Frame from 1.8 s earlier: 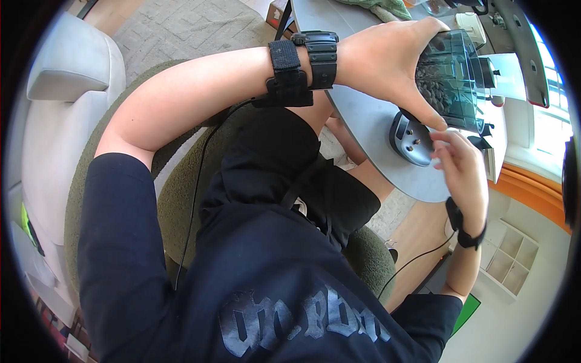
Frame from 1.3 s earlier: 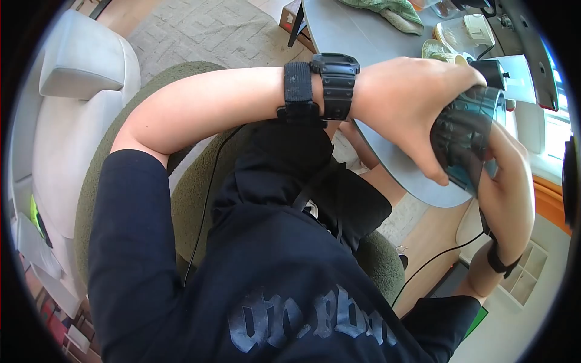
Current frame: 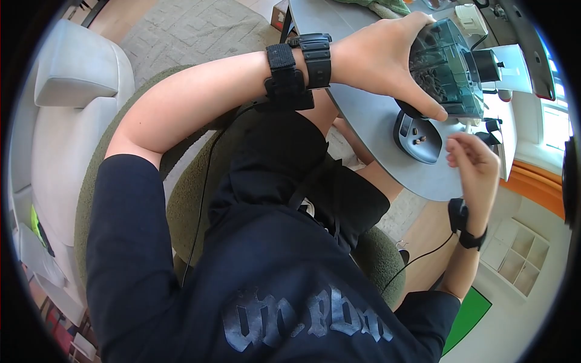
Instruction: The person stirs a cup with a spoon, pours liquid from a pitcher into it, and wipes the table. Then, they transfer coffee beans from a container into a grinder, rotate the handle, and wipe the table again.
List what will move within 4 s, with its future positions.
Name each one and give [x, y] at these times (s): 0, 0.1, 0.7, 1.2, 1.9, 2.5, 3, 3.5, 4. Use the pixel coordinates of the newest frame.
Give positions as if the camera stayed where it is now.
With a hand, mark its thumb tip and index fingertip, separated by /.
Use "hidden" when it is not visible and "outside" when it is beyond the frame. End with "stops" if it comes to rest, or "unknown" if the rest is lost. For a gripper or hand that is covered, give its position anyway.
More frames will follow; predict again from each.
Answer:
translucent blue bean container: [445, 71] [444, 76] [439, 75] [441, 88] [444, 69] [438, 39] [456, 73] [456, 113] [458, 150]
black container lid with crank: [486, 139] [486, 139] [486, 139] [486, 139] [486, 139] [486, 139] [482, 151] [505, 169] [529, 181]
left hand: [432, 120]/[429, 38] [430, 121]/[429, 39] [426, 121]/[430, 41] [424, 134]/[461, 52] [431, 118]/[457, 24] [456, 99]/[464, 7] [448, 127]/[468, 33] [435, 161]/[478, 68] [428, 185]/[485, 102]
right hand: [455, 142]/[453, 136] [441, 141]/[438, 134] [459, 136]/[453, 133] [483, 121]/[490, 109] [500, 159]/[499, 158] [510, 148]/[515, 142] [481, 139]/[492, 138] [517, 164]/[512, 155] [554, 186]/[528, 121]

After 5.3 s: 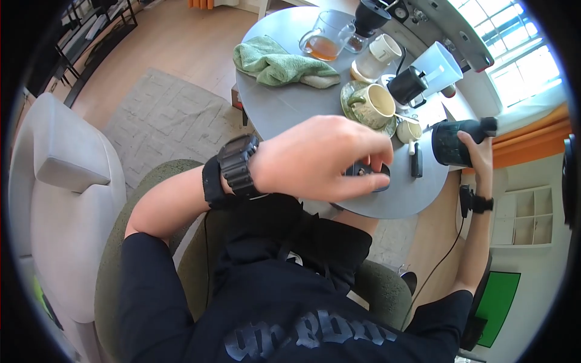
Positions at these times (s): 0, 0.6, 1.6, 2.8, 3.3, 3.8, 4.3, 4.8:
black container lid with crank: [472, 139] [455, 137] hidden [455, 134] stops
black coffee grinder with glass base: [369, 22] [369, 22] [365, 19] outside [391, 99] [359, 116] [361, 122] [355, 131]
round black grinder lid: hidden outside [372, 5] hidden [427, 70] [397, 99] [408, 89] [435, 115]
grinder crank handle with white tape: hidden outside outside hidden [451, 70] [414, 96] [423, 92] hidden
left hand: [376, 182]/[380, 162] [375, 179]/[373, 164] [342, 93]/[345, 73] [324, 55]/[336, 16] [367, 163]/[376, 68] [351, 159]/[366, 94] [348, 159]/[363, 98] [338, 163]/[354, 103]
right hand: [460, 134]/[471, 122] [446, 131]/[466, 131] [368, 3]/outside outside [408, 101]/[413, 35] [377, 139]/[372, 62] [393, 128]/[390, 56] [425, 107]/[412, 92]

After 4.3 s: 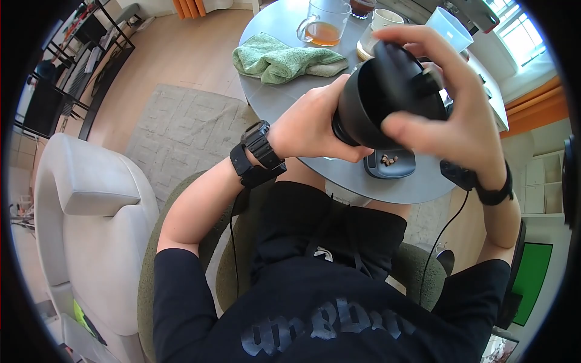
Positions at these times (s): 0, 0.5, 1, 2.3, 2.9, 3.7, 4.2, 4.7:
black coffee grinder with glass base: [374, 109] [371, 118] [356, 100] [354, 98] [358, 96] stops
round black grinder lid: [409, 80] [449, 95] [433, 142] [426, 147] stops
grinder crank handle with white tape: [427, 83] hidden hidden hidden [436, 157] stops
small bunch of coffee beans: [389, 160] [389, 160] [389, 160] [389, 160] [386, 158] [445, 77] [394, 69] hidden
left hand: [365, 153]/[370, 84] [357, 156]/[362, 90] [361, 143]/[357, 88] [358, 141]/[353, 87] [358, 142]/[349, 82] [357, 143]/[349, 76] stops
right hand: [403, 120]/[387, 36] [439, 84]/[422, 68] [420, 148]/[431, 126] [407, 160]/[408, 151] [393, 161]/[396, 157] [442, 85]/[442, 77] [398, 71]/[399, 66] [420, 104]/[420, 101]

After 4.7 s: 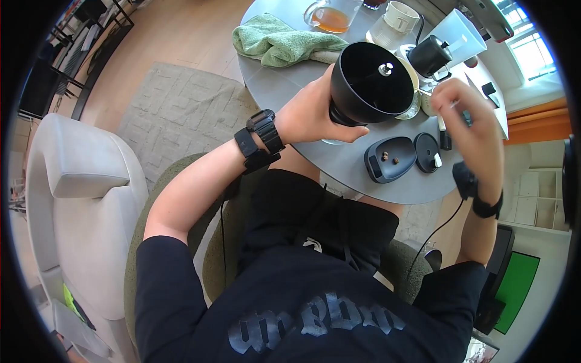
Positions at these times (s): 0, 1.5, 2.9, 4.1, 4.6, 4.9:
black coffee grinder with glass base: [369, 88] [372, 92] [379, 98] [388, 97] [381, 96] [380, 97]
coffee bean: [395, 161] hidden [401, 166] [430, 88] hidden hidden
left hand: [361, 138]/[359, 65] [372, 136]/[364, 39] [407, 106]/[402, 63] [424, 130]/[413, 69] [413, 118]/[402, 66] [413, 117]/[401, 67]
right hand: [433, 107]/[434, 103] [396, 158]/[398, 153] [400, 169]/[403, 164] [427, 86]/[423, 70] [428, 136]/[426, 130] [407, 156]/[407, 151]

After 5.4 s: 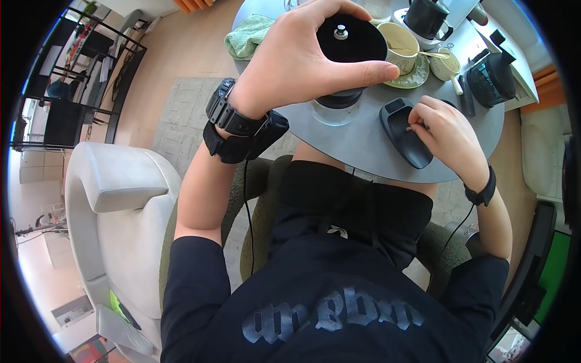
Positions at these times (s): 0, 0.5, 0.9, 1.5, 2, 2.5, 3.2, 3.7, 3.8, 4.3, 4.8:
black coffee grinder with glass base: [346, 64] [346, 62] [347, 65] [346, 65] [345, 63] [346, 64] [342, 64] [328, 76] [324, 77] [332, 72] [330, 77]
round black grinder lid: [448, 106] [448, 106] [448, 106] [448, 106] [448, 106] [448, 106] [464, 116] [333, 34] [331, 32] [339, 42] [337, 48]
grinder crank handle with white tape: [463, 131] [463, 131] [463, 131] [458, 132] [461, 122] [484, 118] hidden hidden hidden [383, 1] [321, 20]
coffee bean: [409, 128] [407, 133] [411, 14] hidden hidden hidden hidden hidden hidden hidden hidden
left hand: [399, 79]/[371, 23] [392, 74]/[368, 24] [390, 76]/[364, 25] [405, 82]/[373, 26] [391, 71]/[366, 23] [391, 69]/[365, 23] [390, 88]/[364, 16] [258, 3]/outside [291, 9]/outside [366, 85]/[344, 5] [362, 86]/[351, 17]
right hand: [417, 127]/[420, 123] [413, 133]/[417, 129] [427, 32]/[422, 16] [460, 123]/[464, 106] [460, 125]/[459, 111] [476, 109]/[468, 102] [460, 143]/[472, 100] [328, 73]/[367, 2] [336, 82]/[359, 2] [389, 31]/outside [349, 31]/[319, 9]

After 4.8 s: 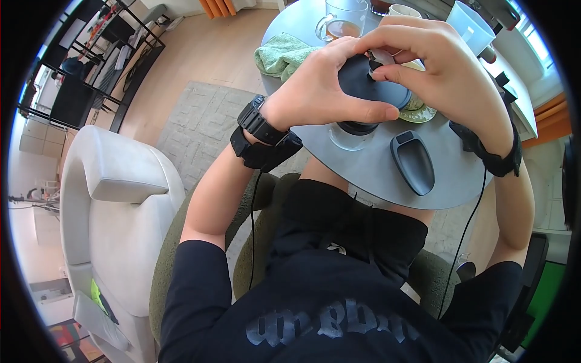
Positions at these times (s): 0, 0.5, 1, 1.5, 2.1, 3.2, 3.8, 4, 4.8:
black coffee grinder with glass base: [361, 107] [359, 113] [364, 110] [373, 104] [373, 106] [379, 108] stops
round black grinder lid: [372, 83] [370, 85] [361, 87] [367, 83] [373, 86] [372, 84] [374, 79] [374, 81] [382, 87]
grinder crank handle with white tape: [375, 64] [375, 62] [364, 59] hidden hidden hidden [385, 64] [386, 68] [395, 79]
right hand: [385, 72]/[366, 49] [379, 80]/[359, 54] [360, 70]/[380, 64] [369, 86]/[364, 59] [356, 81]/[372, 60] [371, 72]/[395, 76] [377, 86]/[401, 67] [374, 85]/[398, 82] [408, 90]/[399, 66]

